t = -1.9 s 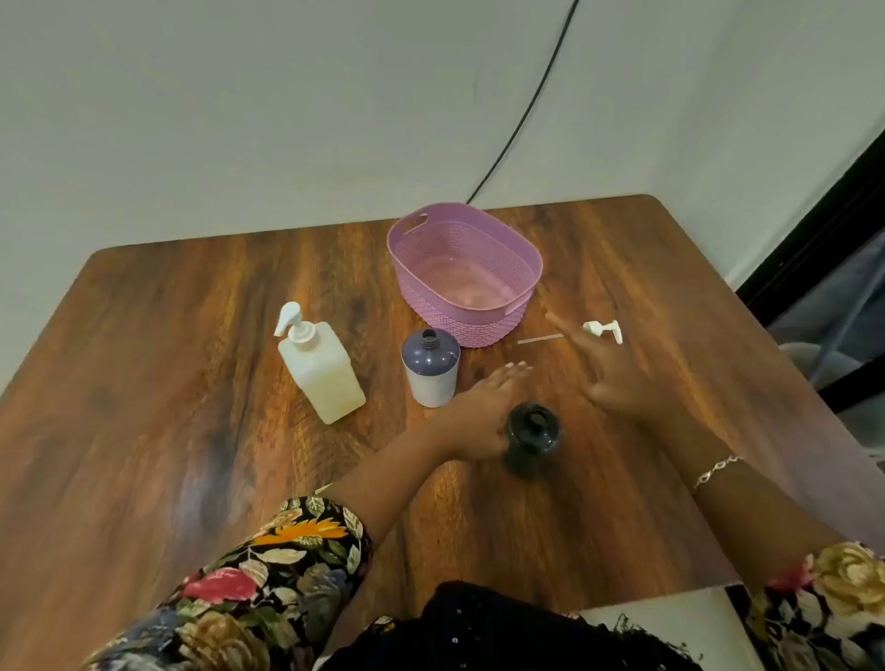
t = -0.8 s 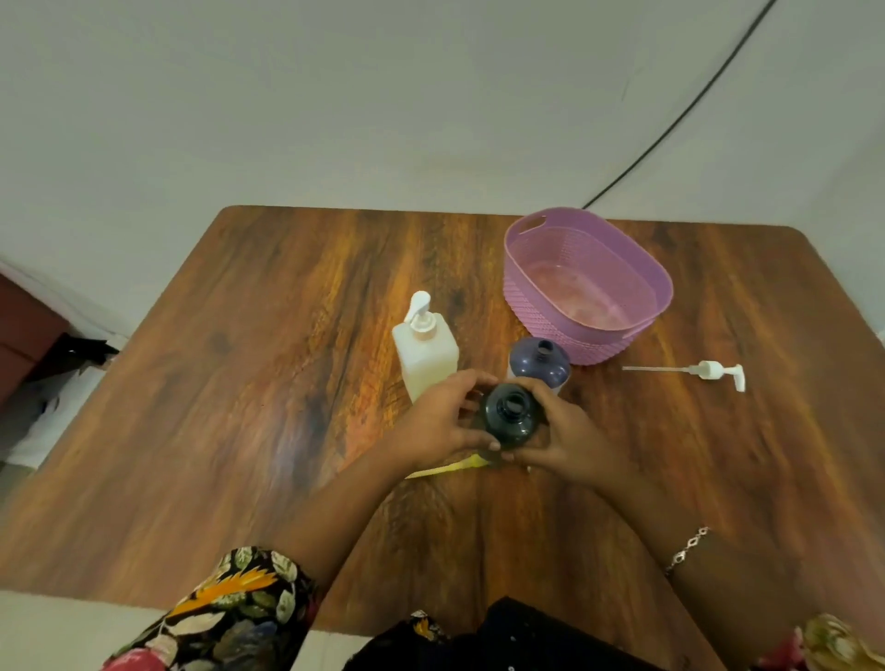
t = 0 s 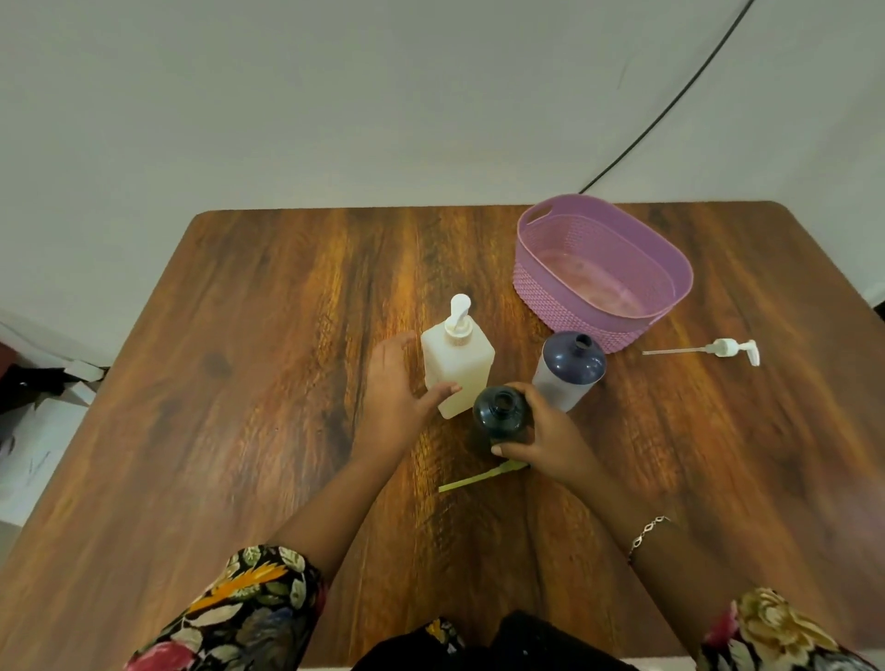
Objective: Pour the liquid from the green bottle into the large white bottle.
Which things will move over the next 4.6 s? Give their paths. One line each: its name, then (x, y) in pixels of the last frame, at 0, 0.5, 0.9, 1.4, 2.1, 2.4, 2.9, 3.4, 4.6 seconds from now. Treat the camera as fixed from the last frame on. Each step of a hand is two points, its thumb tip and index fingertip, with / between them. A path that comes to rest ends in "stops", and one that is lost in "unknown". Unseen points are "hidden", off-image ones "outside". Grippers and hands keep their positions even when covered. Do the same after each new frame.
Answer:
dark green translucent bottle: (501, 419) (498, 417) (497, 416) (493, 414) (504, 392) (508, 391) (504, 375) stops
large white pump bottle: (458, 362) (460, 362) (461, 364) (455, 361) (445, 363) (447, 362) (442, 364) (446, 367) (450, 399)
left hand: (457, 378)/(411, 329) (473, 370)/(433, 312) (475, 371)/(437, 314) (472, 370)/(426, 320) (456, 355)/(446, 300) (463, 366)/(449, 310) (472, 374)/(438, 322) (465, 381)/(445, 326) (448, 306)/(475, 335)
right hand: (487, 445)/(495, 390) (485, 442)/(497, 389) (483, 441)/(495, 388) (479, 439)/(491, 386) (490, 417)/(505, 362) (491, 415)/(509, 359) (490, 401)/(499, 340) (496, 400)/(496, 335) (479, 383)/(489, 321)

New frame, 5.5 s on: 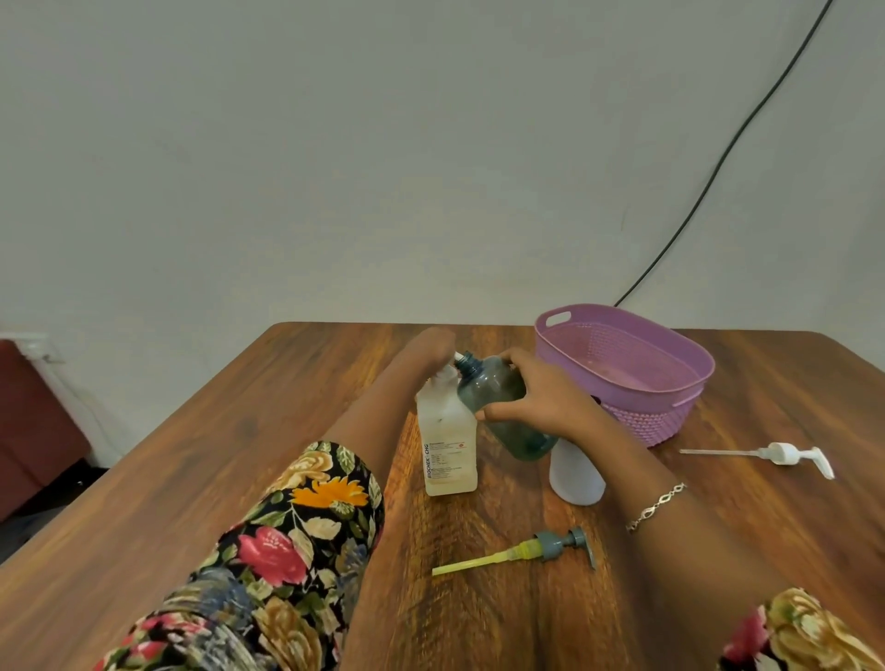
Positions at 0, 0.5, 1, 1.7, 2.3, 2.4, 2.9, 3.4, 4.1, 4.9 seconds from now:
left hand: (448, 337)/(453, 349) (452, 330)/(446, 360) (459, 350)/(463, 369) (466, 321)/(457, 364) (453, 348)/(458, 370) (445, 353)/(449, 369) (445, 358)/(452, 377) (445, 358)/(453, 376) (461, 321)/(448, 360) (445, 364)/(450, 384)

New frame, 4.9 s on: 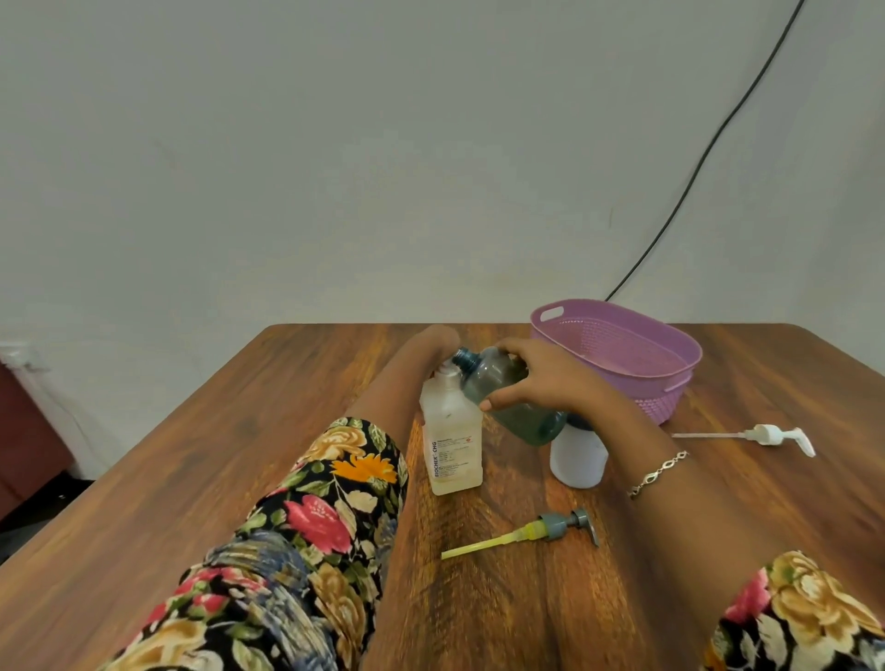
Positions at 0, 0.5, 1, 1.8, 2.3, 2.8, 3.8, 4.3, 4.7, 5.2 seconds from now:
dark green translucent bottle: (512, 394) (509, 394) (509, 391) (507, 388) (511, 382) (514, 378) (510, 389) (508, 387) (509, 376) (507, 387)
left hand: (449, 353)/(454, 372) (445, 354)/(446, 374) (448, 351)/(452, 362) (449, 354)/(446, 373) (463, 334)/(466, 364) (473, 312)/(449, 356) (445, 359)/(453, 370) (446, 357)/(446, 378) (465, 316)/(441, 365) (455, 338)/(454, 359)

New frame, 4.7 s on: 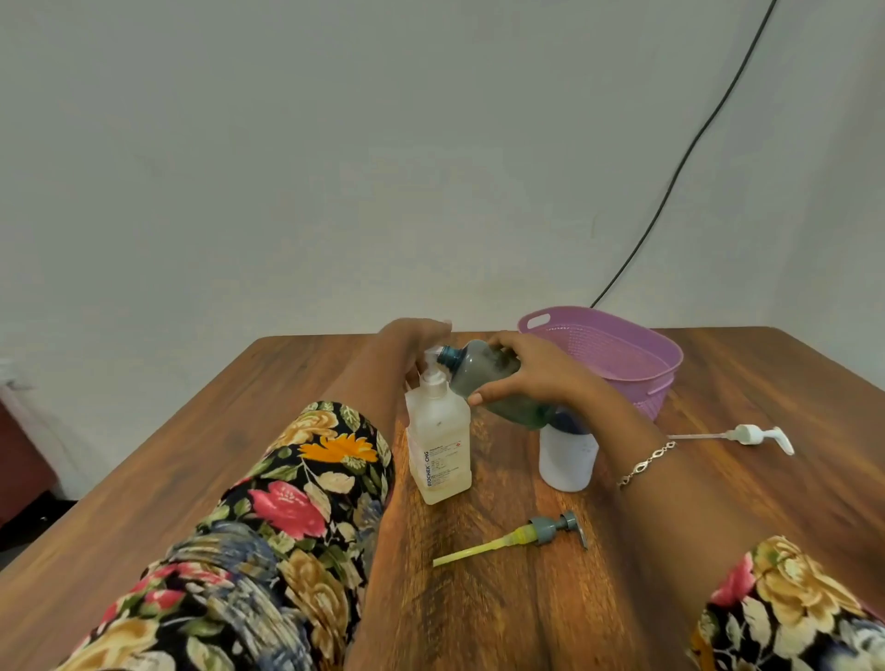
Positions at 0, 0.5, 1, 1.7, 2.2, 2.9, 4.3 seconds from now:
dark green translucent bottle: (496, 383) (495, 394) (497, 397) (496, 400) (493, 390) (496, 395) (495, 402)
left hand: (452, 325)/(430, 374) (443, 347)/(442, 368) (432, 359)/(440, 373) (431, 350)/(423, 363) (435, 355)/(432, 381) (430, 361)/(425, 387) (437, 357)/(433, 383)
right hand: (466, 391)/(478, 341) (465, 403)/(477, 354) (466, 405)/(478, 354) (467, 409)/(479, 356) (465, 398)/(478, 349) (465, 402)/(478, 355) (466, 408)/(479, 360)

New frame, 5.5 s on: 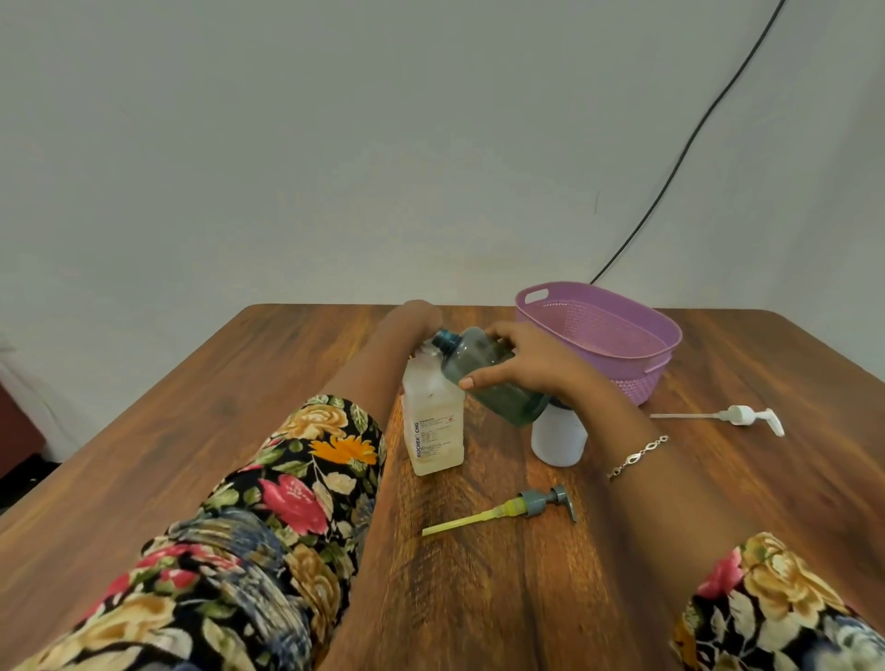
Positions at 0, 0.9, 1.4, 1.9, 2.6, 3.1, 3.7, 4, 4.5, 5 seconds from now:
left hand: (436, 328)/(430, 352) (445, 327)/(438, 348) (464, 319)/(442, 350) (446, 317)/(440, 347) (453, 316)/(443, 339) (443, 317)/(443, 338) (444, 321)/(443, 335) (433, 337)/(433, 351) (438, 334)/(438, 352) (451, 328)/(448, 334)

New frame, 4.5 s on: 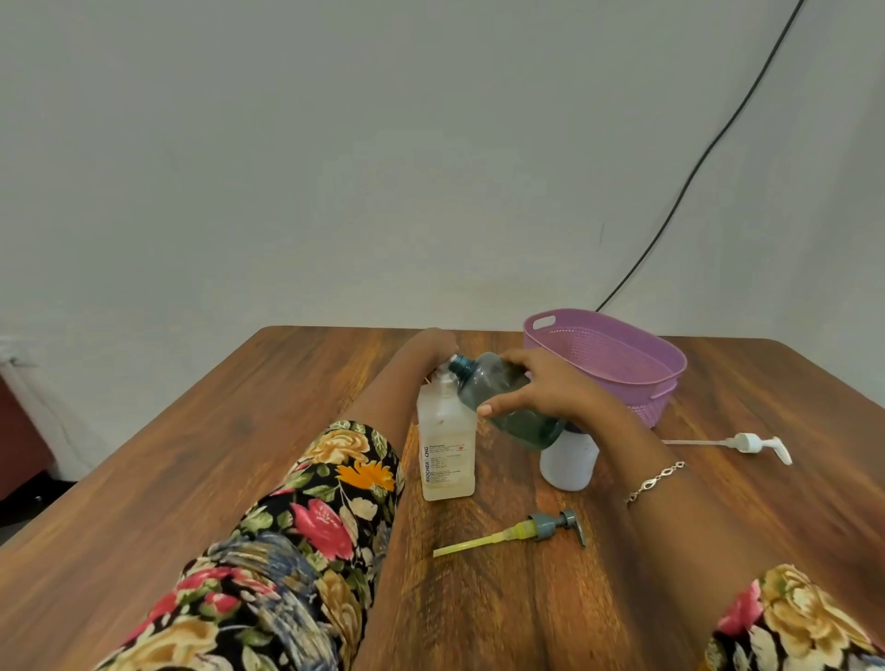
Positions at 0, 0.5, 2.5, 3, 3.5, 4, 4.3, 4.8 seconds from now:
left hand: (451, 358)/(450, 376) (463, 352)/(460, 358) (467, 323)/(446, 350) (464, 335)/(450, 360) (468, 308)/(440, 353) (444, 359)/(446, 380) (473, 322)/(449, 367) (448, 360)/(449, 383)

